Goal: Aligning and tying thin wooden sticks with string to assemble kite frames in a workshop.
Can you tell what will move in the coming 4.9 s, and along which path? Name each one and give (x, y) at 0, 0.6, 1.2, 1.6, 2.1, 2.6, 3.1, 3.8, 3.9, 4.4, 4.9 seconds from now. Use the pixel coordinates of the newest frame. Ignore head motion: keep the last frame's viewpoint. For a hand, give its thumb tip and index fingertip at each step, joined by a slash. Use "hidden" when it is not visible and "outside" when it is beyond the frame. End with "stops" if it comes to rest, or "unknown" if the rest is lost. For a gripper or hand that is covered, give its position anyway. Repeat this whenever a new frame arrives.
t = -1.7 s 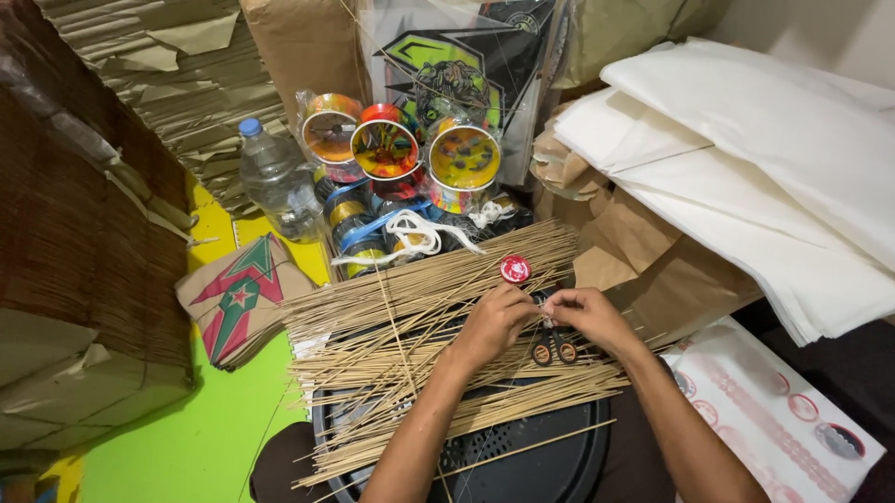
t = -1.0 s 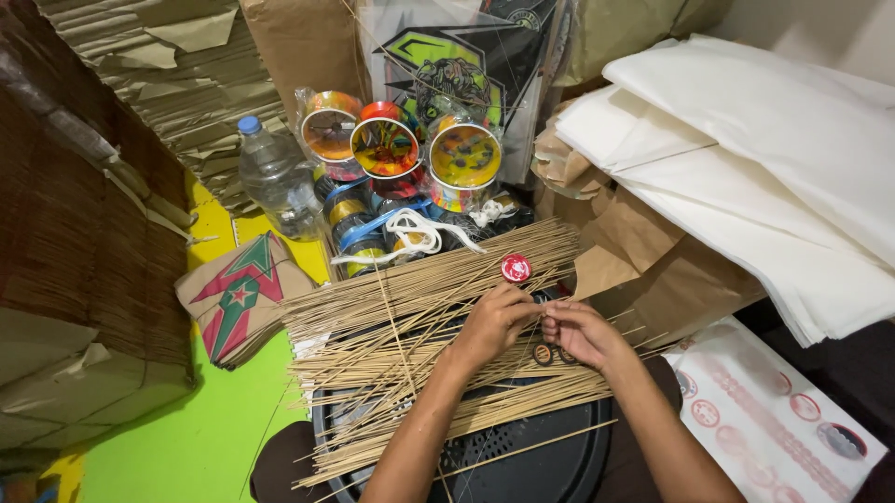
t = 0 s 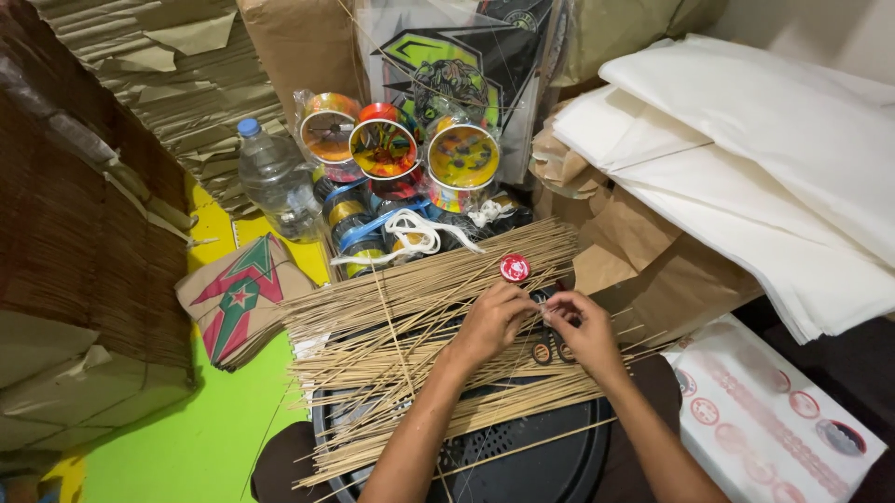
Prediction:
thin white tying thread: (543, 307) (532, 288) (529, 289) (534, 287) (530, 306) (529, 304) (532, 303) (537, 303) (533, 304) (531, 302) (540, 302)
right hand: (542, 317)/(544, 300) (522, 283)/(520, 266) (518, 282)/(516, 273) (534, 278)/(532, 260) (544, 324)/(532, 306) (550, 321)/(532, 304) (556, 322)/(534, 305) (553, 328)/(547, 301) (553, 332)/(538, 306) (559, 330)/(533, 303) (546, 329)/(553, 296)

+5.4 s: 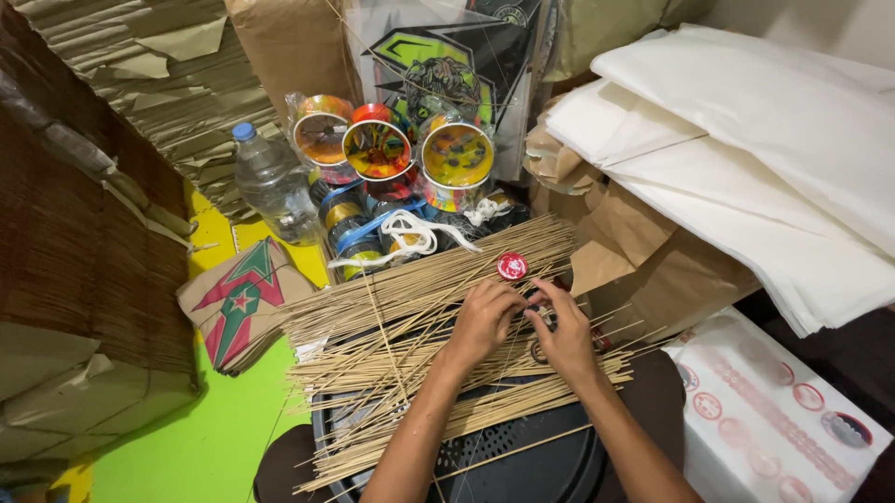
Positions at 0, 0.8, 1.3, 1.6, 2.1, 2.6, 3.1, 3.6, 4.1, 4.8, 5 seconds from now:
right hand: (528, 311)/(534, 279) (530, 310)/(534, 277) (547, 297)/(554, 269) (537, 313)/(539, 287) (539, 306)/(543, 284) (537, 312)/(542, 284) (539, 311)/(542, 283) (537, 311)/(532, 290) (545, 310)/(539, 296) (539, 310)/(542, 292) (534, 312)/(541, 292)

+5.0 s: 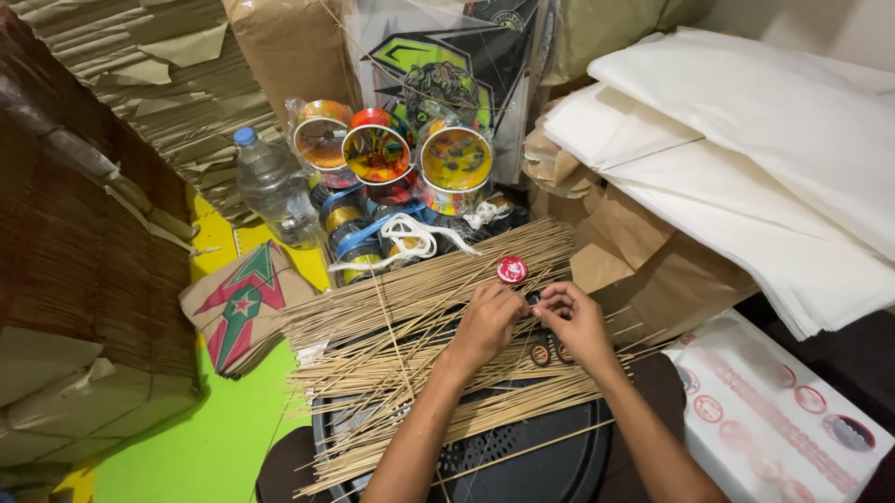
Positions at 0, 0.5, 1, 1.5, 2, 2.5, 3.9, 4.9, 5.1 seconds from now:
crossed bamboo stick kite frame: (399, 352) (397, 352) (398, 354) (398, 354) (400, 353) (399, 353) (398, 353) (390, 375) (377, 379)
thin white tying thread: (531, 307) (535, 307) (535, 310) (533, 308) (534, 307) (535, 305) (533, 307) (519, 307) (506, 308)
left hand: (522, 309)/(519, 316) (520, 309)/(519, 315) (517, 308)/(519, 316) (519, 311)/(518, 317) (518, 309)/(518, 317) (518, 310)/(517, 318) (520, 310)/(522, 310) (384, 335)/(379, 348) (367, 340)/(366, 351)
right hand: (535, 314)/(542, 294) (543, 318)/(536, 303) (541, 320)/(538, 307) (538, 313)/(535, 309) (540, 316)/(535, 308) (538, 316)/(535, 302) (540, 313)/(536, 308) (524, 311)/(520, 308) (509, 313)/(506, 310)

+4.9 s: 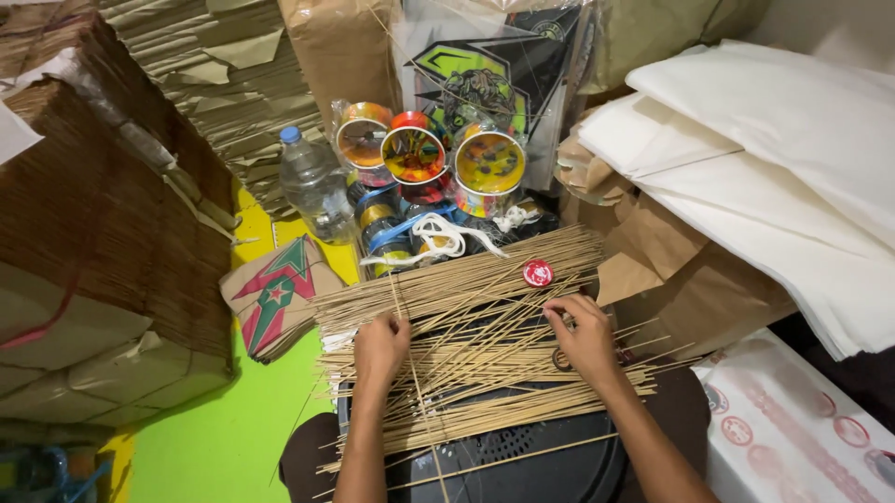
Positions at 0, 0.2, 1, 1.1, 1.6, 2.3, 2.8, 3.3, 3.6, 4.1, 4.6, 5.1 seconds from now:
crossed bamboo stick kite frame: (413, 365) (400, 367) (359, 361) (359, 358) (371, 351) (396, 330) (366, 293) (356, 285) stops
thin white tying thread: (543, 307) (530, 307) (508, 297) (517, 291) (555, 289) hidden hidden (492, 403) (500, 385) (497, 391) (486, 362) (491, 365)
left hand: (409, 326)/(404, 339) (393, 329)/(391, 340) (350, 326)/(351, 319) (349, 326)/(351, 318) (353, 305)/(355, 299) (371, 291)/(371, 288) (337, 258)/(339, 258) (320, 254)/(321, 256) (318, 256)/(317, 258) (313, 255)/(312, 258) (327, 256)/(325, 257) (324, 255)/(321, 257)
right hand: (547, 311)/(543, 308) (532, 313)/(529, 309) (511, 303)/(506, 292) (520, 302)/(517, 282) (557, 291)/(550, 323) (542, 317)/(532, 340) (529, 352)/(530, 395) (499, 412)/(485, 425) (520, 396)/(506, 410) (509, 396)/(496, 414) (494, 375)/(484, 367) (502, 373)/(494, 379)

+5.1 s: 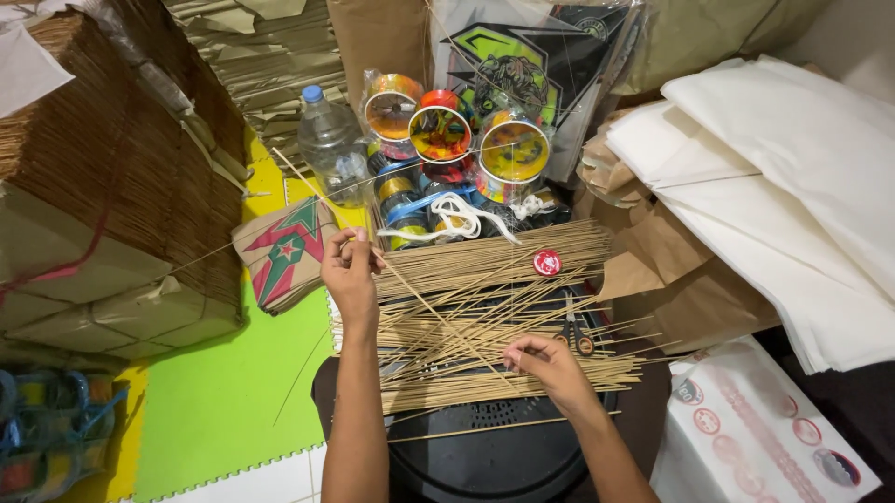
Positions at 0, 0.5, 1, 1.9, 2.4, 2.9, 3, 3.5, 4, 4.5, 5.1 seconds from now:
crossed bamboo stick kite frame: (392, 268) (383, 269) (380, 271) (385, 266) (384, 264) (386, 265) (386, 266) (382, 266) (383, 269) (396, 287) (387, 296)
thin white tying thread: (502, 345) (514, 363) (527, 366) (516, 346) (505, 356) (503, 356) (503, 355) (507, 364) stops
left hand: (363, 233)/(359, 234) (349, 232)/(345, 235) (344, 234)/(341, 235) (354, 233)/(351, 234) (356, 231)/(352, 232) (356, 230)/(355, 232) (356, 231)/(354, 232) (350, 227)/(348, 229) (348, 231)/(347, 232) (369, 259)/(365, 266) (365, 276)/(369, 291)
right hand: (511, 354)/(503, 357) (531, 362)/(527, 367) (540, 360)/(537, 368) (532, 354)/(517, 346) (503, 377)/(503, 387) (514, 366)/(500, 379) (503, 378)/(496, 386) (507, 378)/(511, 397) (514, 372)/(504, 378) (517, 370)/(511, 382) (514, 364)/(508, 381)

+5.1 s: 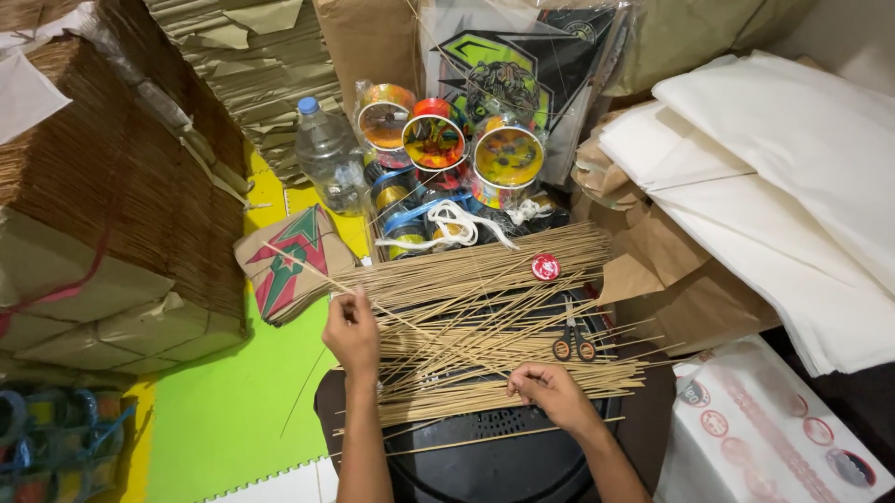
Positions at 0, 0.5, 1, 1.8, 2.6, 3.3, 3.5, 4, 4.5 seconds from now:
crossed bamboo stick kite frame: (383, 310) (387, 343) (370, 340) (338, 346) (285, 352) (277, 340) (246, 346) (244, 344) (296, 335)
thin white tying thread: (509, 376) (502, 374) (506, 371) (530, 350) (518, 328) (483, 318) (496, 298) (496, 296) (451, 324)
left hand: (360, 291)/(365, 305) (497, 380)/(487, 377) (494, 368)/(504, 373) (462, 347)/(473, 355) (423, 336)/(429, 337) (419, 324)/(428, 326) (392, 310)/(400, 310) (391, 313)/(398, 312) (432, 326)/(441, 326)
right hand: (513, 375)/(508, 392) (506, 373)/(506, 391) (506, 373)/(509, 389) (582, 343)/(579, 349) (612, 324)/(617, 342) (539, 319)/(532, 323) (597, 296)/(591, 299) (605, 290)/(605, 263) (462, 341)/(452, 325)

